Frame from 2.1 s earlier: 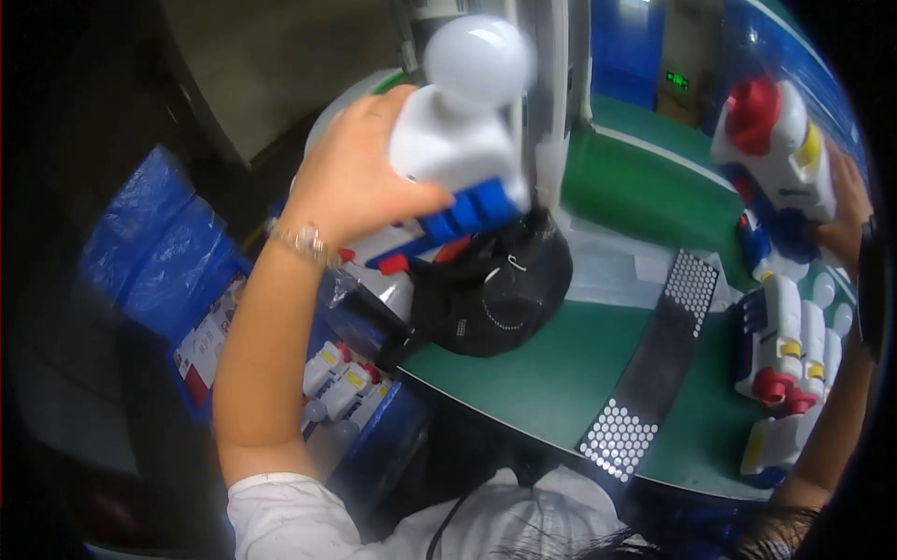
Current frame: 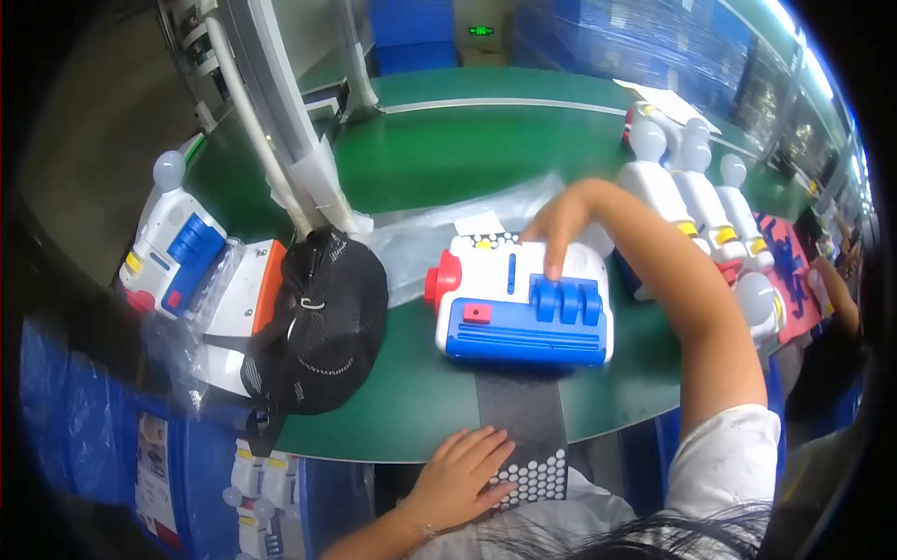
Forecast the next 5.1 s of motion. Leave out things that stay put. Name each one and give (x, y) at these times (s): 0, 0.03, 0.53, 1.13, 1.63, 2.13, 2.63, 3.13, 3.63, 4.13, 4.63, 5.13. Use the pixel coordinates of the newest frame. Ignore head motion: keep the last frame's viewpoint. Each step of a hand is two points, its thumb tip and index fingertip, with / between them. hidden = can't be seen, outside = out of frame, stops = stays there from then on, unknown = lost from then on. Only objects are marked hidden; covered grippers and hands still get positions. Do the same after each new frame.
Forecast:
white and blue toy with bulb: (523, 301) (520, 301) (518, 301) (518, 301) (518, 301) (518, 301) (518, 301) (518, 301) (529, 295) (537, 260) (537, 254) (544, 260)
black sheet of adhesive pads: (521, 413) (521, 413) (521, 413) (521, 408) (523, 405) (523, 410) (523, 403) (536, 392) stops
left hand: (511, 487)/(508, 442) (506, 486)/(505, 442) (478, 492)/(468, 463) (501, 470)/(490, 475) (523, 474)/(523, 470) (529, 476)/(532, 463) (538, 461)/(541, 451) (433, 429)/(435, 409) (450, 352)/(491, 333) (459, 345)/(484, 271) (463, 341)/(490, 268) (472, 347)/(500, 277)
right hand: (555, 286)/(518, 266) (554, 285)/(517, 267) (584, 434)/(585, 422) (518, 468)/(519, 454) (540, 469)/(545, 439) (556, 467)/(584, 432) (562, 457)/(595, 417) (611, 405)/(687, 356) (621, 315)/(679, 262) (616, 233)/(676, 179) (609, 231)/(673, 179) (602, 273)/(611, 241)

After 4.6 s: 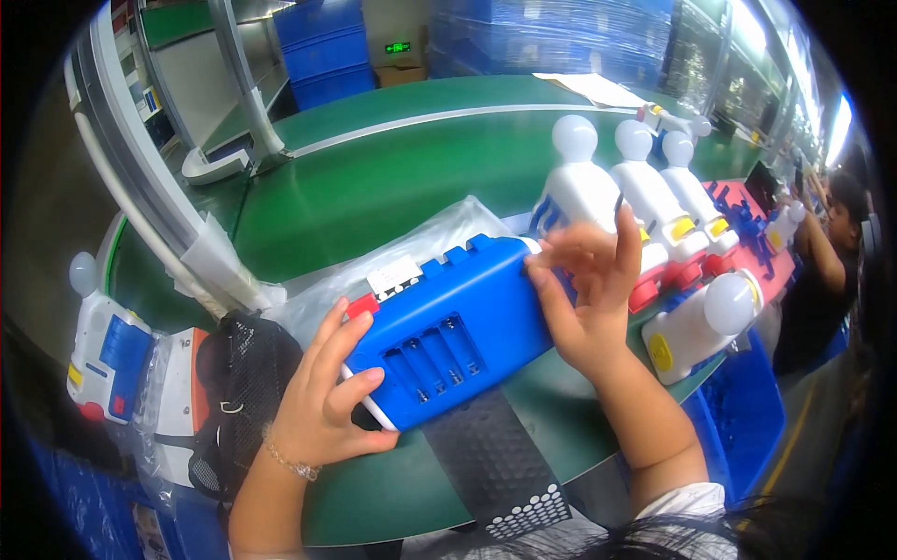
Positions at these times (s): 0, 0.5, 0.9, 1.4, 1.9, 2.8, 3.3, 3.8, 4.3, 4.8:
white and blue toy with bulb: (448, 328) (457, 335) (456, 331) (452, 329) (458, 333) (441, 334) (441, 338) (450, 343) (463, 357) (453, 345)
small round black pad: hidden hidden (520, 258) (517, 254) (526, 257) (503, 253) (509, 256) (517, 271) (534, 280) (518, 259)
small round black pad: hidden hidden hidden (557, 322) (560, 327) (534, 328) (537, 334) (541, 342) (559, 350) (555, 329)
left hand: (392, 426)/(388, 367) (402, 431)/(400, 376) (395, 430)/(387, 364) (393, 431)/(384, 359) (400, 429)/(386, 360) (413, 415)/(359, 334) (421, 421)/(378, 341) (412, 419)/(383, 343) (412, 423)/(381, 354) (406, 421)/(358, 336)
right hand: (537, 276)/(613, 200) (536, 329)/(535, 307) (571, 335)/(614, 267) (562, 329)/(603, 266) (585, 354)/(607, 313) (401, 345)/(389, 336) (412, 368)/(388, 343) (518, 461)/(509, 445) (509, 520)/(504, 505) (524, 507)/(513, 504)

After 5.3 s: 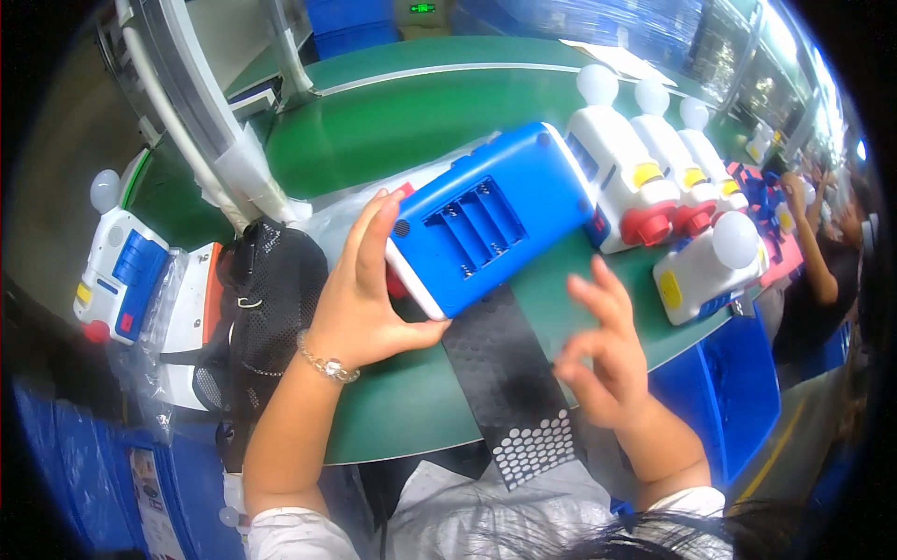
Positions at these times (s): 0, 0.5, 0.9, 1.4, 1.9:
white and blue toy with bulb: (488, 220) (495, 214) (499, 217) (504, 221) (503, 260)
small round black pad: (542, 140) (548, 135) (555, 140) (565, 146) (589, 228)
left hand: (436, 318)/(402, 197) (452, 310)/(433, 182) unknown
right hand: (554, 367)/(558, 362) (492, 292)/(494, 286) (494, 293)/(492, 285) (500, 315)/(493, 302) (608, 209)/(573, 208)

